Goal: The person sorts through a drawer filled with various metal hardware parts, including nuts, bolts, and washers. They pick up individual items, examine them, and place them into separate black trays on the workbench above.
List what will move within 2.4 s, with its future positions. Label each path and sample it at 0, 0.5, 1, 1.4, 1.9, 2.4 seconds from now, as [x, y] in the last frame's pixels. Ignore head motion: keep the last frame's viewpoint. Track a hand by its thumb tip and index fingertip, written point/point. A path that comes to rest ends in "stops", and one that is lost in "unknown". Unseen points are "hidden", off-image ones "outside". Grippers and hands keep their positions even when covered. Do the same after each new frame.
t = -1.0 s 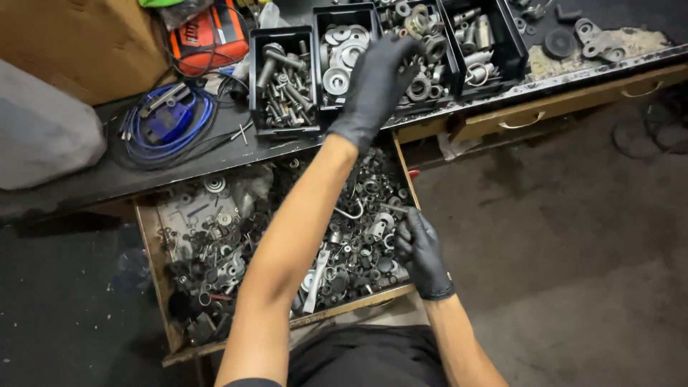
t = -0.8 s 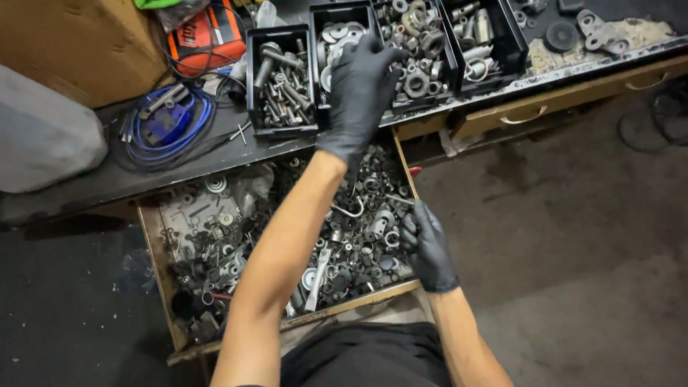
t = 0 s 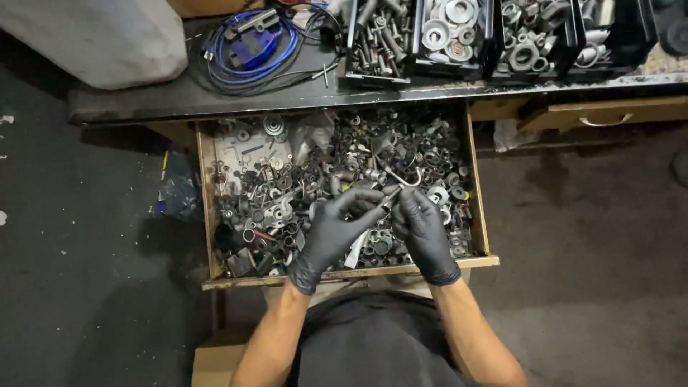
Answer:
long steel bolt: [389, 197] [382, 187] [392, 127] [403, 18] hidden hidden
handful of small bolts: hidden hidden [401, 176] [401, 178] [417, 196] [388, 178]
left hand: [386, 206]/[384, 190] [385, 197]/[387, 190] [386, 146]/[384, 132] [404, 37]/[396, 21] [397, 197]/[397, 177] [357, 226]/[359, 213]
right hand: [404, 188]/[390, 189] [402, 189]/[383, 184] [427, 189]/[408, 185] [431, 184]/[413, 184] [466, 175]/[412, 161] [406, 167]/[401, 185]

